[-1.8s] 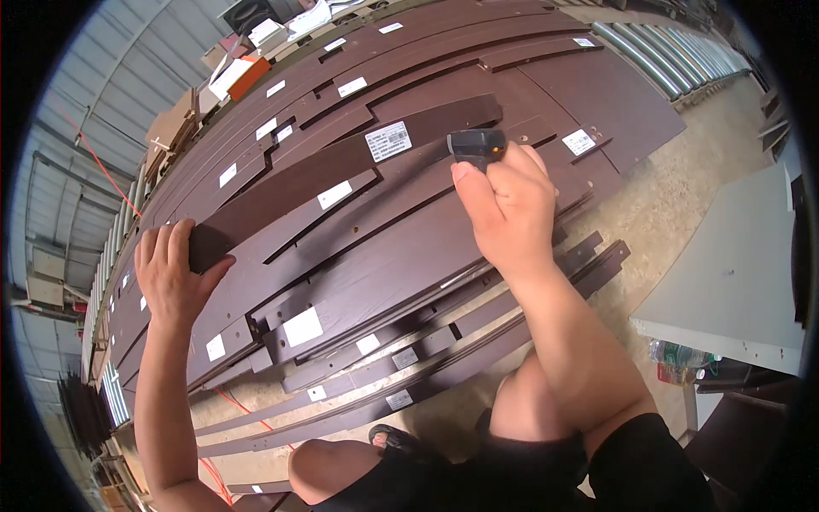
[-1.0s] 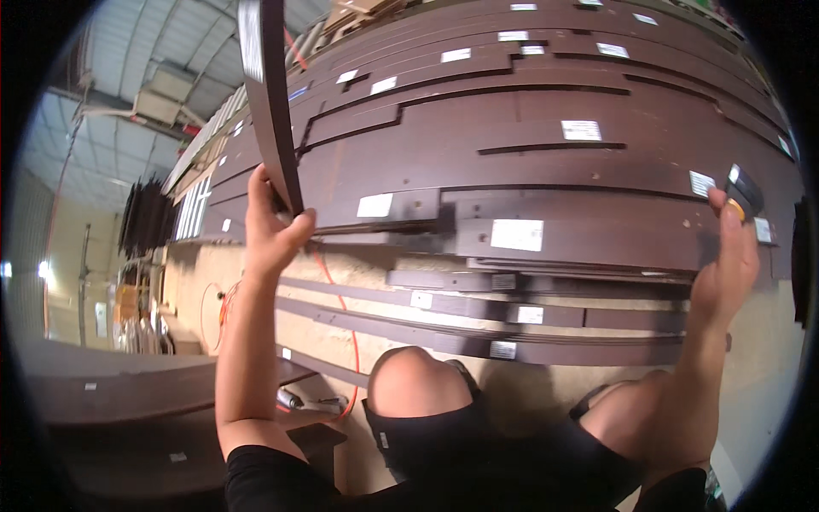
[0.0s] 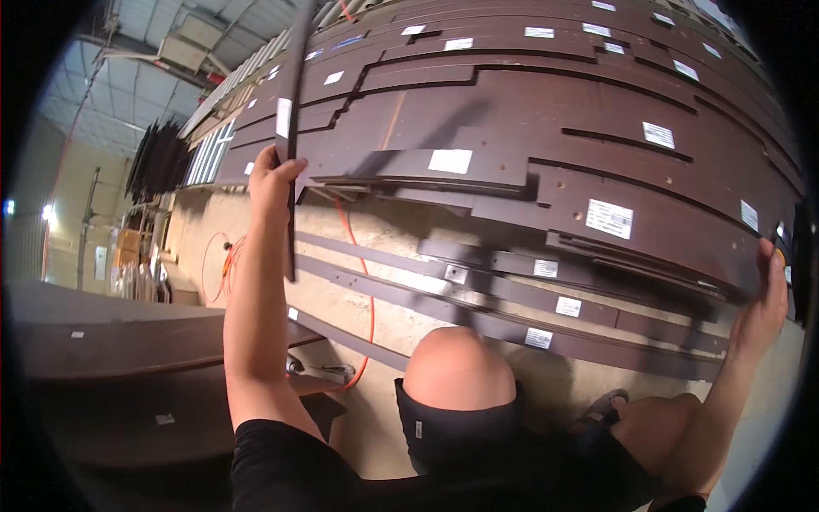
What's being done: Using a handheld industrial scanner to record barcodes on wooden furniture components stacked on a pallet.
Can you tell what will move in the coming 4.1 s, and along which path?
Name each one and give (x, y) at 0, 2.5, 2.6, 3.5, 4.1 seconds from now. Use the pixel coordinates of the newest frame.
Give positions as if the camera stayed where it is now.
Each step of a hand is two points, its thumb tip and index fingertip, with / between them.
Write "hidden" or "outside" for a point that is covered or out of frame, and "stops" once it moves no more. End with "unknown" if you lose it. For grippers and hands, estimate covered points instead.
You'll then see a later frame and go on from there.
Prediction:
dark brown wooden strip: (289, 115) (262, 176) stops
dark brown wooden strip: hidden (362, 109) (388, 107) (463, 48) (586, 182)
small black barcode scanner: (782, 243) hidden hidden (695, 169) (487, 314)
left hand: (301, 161)/(292, 146) (394, 138)/(407, 111) (367, 137)/(383, 112) (446, 59)/(483, 75) (613, 114)/(625, 138)

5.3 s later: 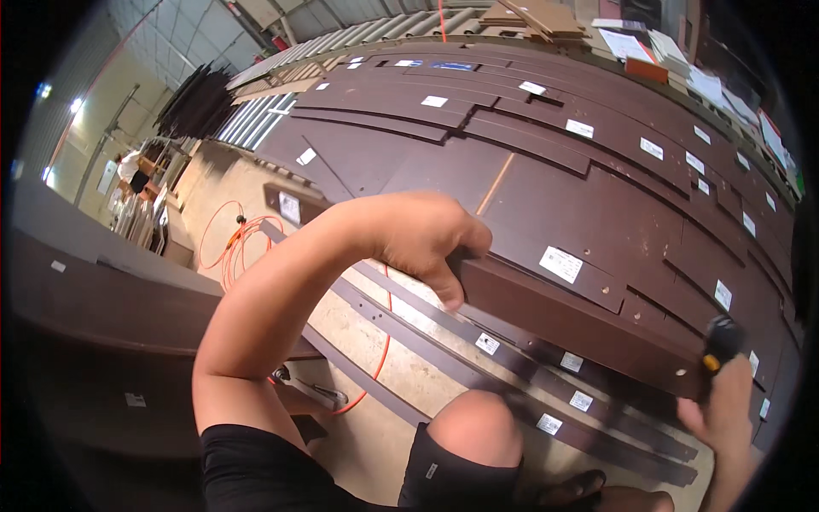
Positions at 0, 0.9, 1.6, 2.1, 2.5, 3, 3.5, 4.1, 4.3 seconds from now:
dark brown wooden strip: (473, 278) (320, 194) (332, 160) (341, 160) (341, 160) (341, 160) hidden hidden hidden
dark brown wooden strip: hidden hidden hidden (418, 133) (477, 161) (525, 181) (588, 200) (648, 294) (643, 299)
small black barcode scanner: (722, 343) (620, 373) (662, 420) (668, 420) (669, 421) (692, 449) (744, 376) (709, 405) (707, 407)
left hand: (447, 311)/(466, 271) (339, 182)/(330, 190) (343, 171)/(335, 180) (443, 147)/(421, 133) (525, 203)/(521, 188) (475, 171)/(501, 157) (532, 172)/(536, 176) (630, 276)/(624, 285) (624, 286)/(620, 297)
right hand: (681, 411)/(709, 354) (561, 432)/(588, 384) (617, 462)/(642, 427) (626, 451)/(642, 422) (625, 465)/(648, 429) (640, 479)/(671, 446) (711, 407)/(729, 374) (682, 422)/(701, 398) (679, 423)/(699, 399)

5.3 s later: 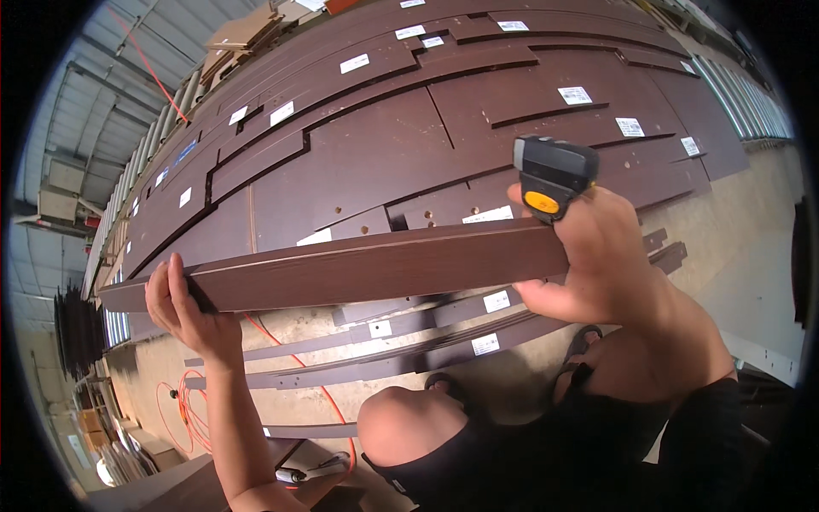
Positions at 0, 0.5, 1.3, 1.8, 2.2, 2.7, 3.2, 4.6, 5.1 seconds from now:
dark brown wooden strip: (346, 271) (359, 279) (362, 245) (360, 232) (548, 217) (583, 187) (538, 195) (517, 223) (506, 224)
small black barcode scanner: (554, 173) (535, 166) (515, 172) (500, 191) (541, 87) (643, 61) (609, 65) (677, 56) (702, 68)
left hand: (219, 271)/(173, 255) (211, 275)/(172, 260) (134, 269)/(121, 238) (298, 189)/(361, 194) (530, 276)/(514, 235) (491, 292)/(533, 294) (462, 286)/(513, 279) (428, 289)/(468, 270) (411, 284)/(427, 247)
right hand: (530, 273)/(532, 205) (513, 276)/(543, 233) (487, 236)/(492, 230) (468, 294)/(476, 234) (644, 120)/(559, 100) (699, 112)/(687, 101) (660, 98)/(650, 89) (736, 159)/(736, 142) (737, 186)/(750, 175)

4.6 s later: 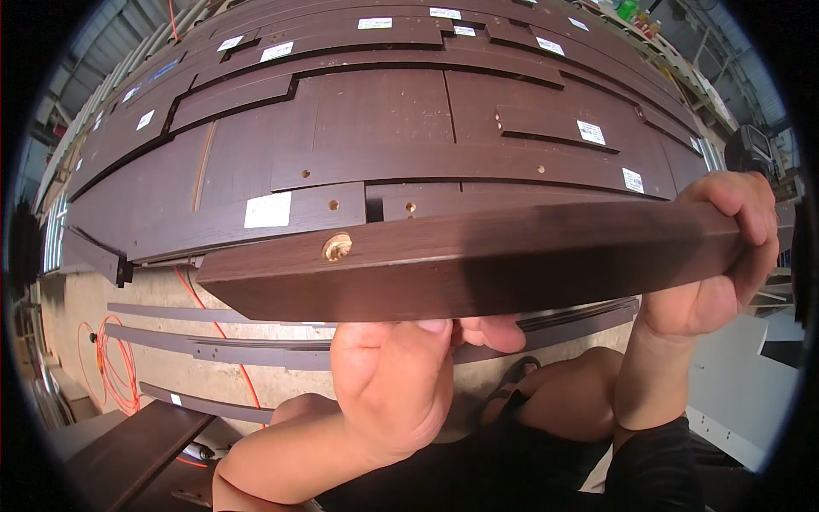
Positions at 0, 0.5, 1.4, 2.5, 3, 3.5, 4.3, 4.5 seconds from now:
dark brown wooden strip: (563, 253) (556, 252) (547, 243) (541, 226) (549, 210) (565, 207) (595, 203) (613, 206)
small black barcode scanner: (750, 151) (771, 174) (760, 164) (737, 146) (685, 125) (674, 127) (679, 135) (708, 143)
left hand: (431, 309)/(484, 294) (405, 295)/(432, 250) (413, 291)/(441, 265) (408, 269)/(445, 269) (416, 279)/(474, 275) (409, 271)/(444, 296) (385, 268)/(400, 300) (472, 312)/(478, 313)
right hand: (771, 261)/(767, 243) (770, 286)/(772, 276) (764, 263)/(767, 263) (755, 241)/(748, 221) (716, 192)/(700, 160) (705, 181)/(692, 157) (707, 181)/(679, 146) (722, 177)/(703, 143)

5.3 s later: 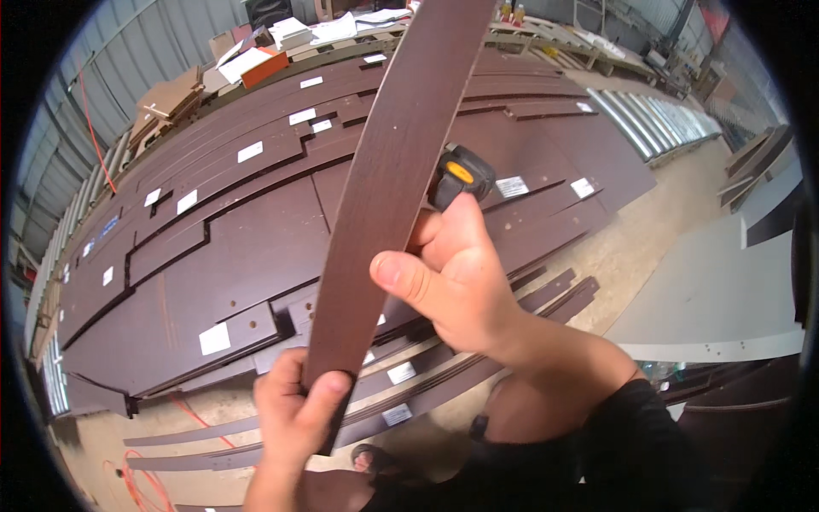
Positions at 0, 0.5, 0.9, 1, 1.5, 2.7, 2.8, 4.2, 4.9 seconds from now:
dark brown wooden strip: (390, 173) (447, 181) (421, 206) (427, 206) (439, 206) (434, 203) (435, 203) (340, 300) (327, 319)
small black barcode scanner: (462, 175) (540, 164) (511, 190) (520, 189) (536, 186) (526, 185) (527, 186) (510, 293) (475, 292)
left hand: (342, 375)/(328, 364) (275, 396)/(259, 384) (250, 406)/(219, 389) (250, 407)/(215, 390) (261, 409)/(213, 389) (257, 401)/(223, 387) (255, 400)/(225, 387) (248, 376)/(223, 380) (260, 365)/(232, 375)
right hand: (383, 261)/(401, 211) (465, 233)/(449, 149) (441, 256)/(434, 192) (446, 262)/(441, 198) (451, 256)/(456, 207) (454, 249)/(461, 192) (453, 252)/(460, 194) (487, 373)/(481, 267) (454, 366)/(462, 273)

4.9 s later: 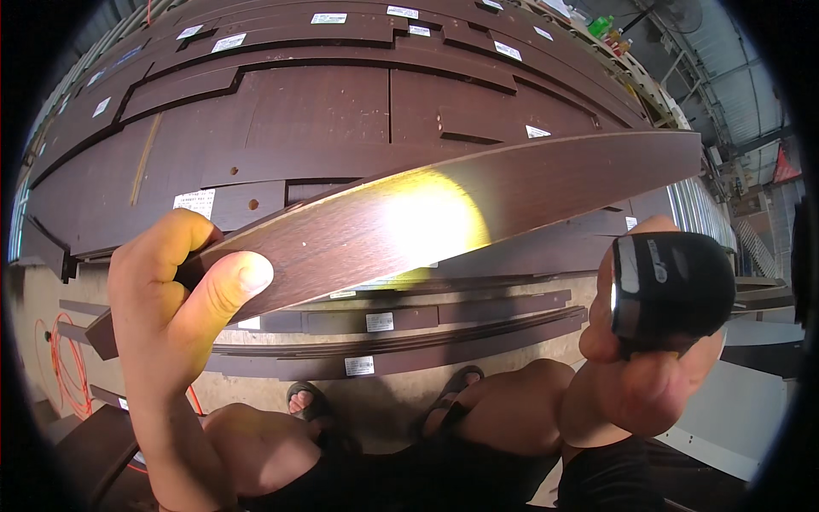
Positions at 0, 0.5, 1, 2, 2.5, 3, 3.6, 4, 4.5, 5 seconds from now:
dark brown wooden strip: (377, 234) (354, 244) (313, 257) (304, 268) (297, 275) (306, 274) (320, 266) (321, 268) (365, 225) (404, 182)
small black barcode scanner: (671, 289) (632, 279) (526, 289) (444, 294) (429, 301) (422, 307) (467, 296) (485, 304) (661, 185) (684, 172)
left hand: (258, 265)/(204, 265) (278, 266)/(221, 263) (280, 255)/(237, 261) (301, 259)/(250, 263) (310, 261)/(254, 259) (319, 264)/(258, 260) (308, 258)/(263, 250) (297, 268)/(256, 248) (271, 254)/(215, 246) (249, 237)/(207, 245)
right hand: (672, 370)/(611, 256) (629, 354)/(583, 266) (492, 390)/(501, 280) (422, 388)/(437, 311) (409, 385)/(425, 318) (402, 395)/(413, 324) (439, 383)/(451, 316) (461, 377)/(458, 312) (652, 270)/(585, 212) (641, 180)/(638, 147)

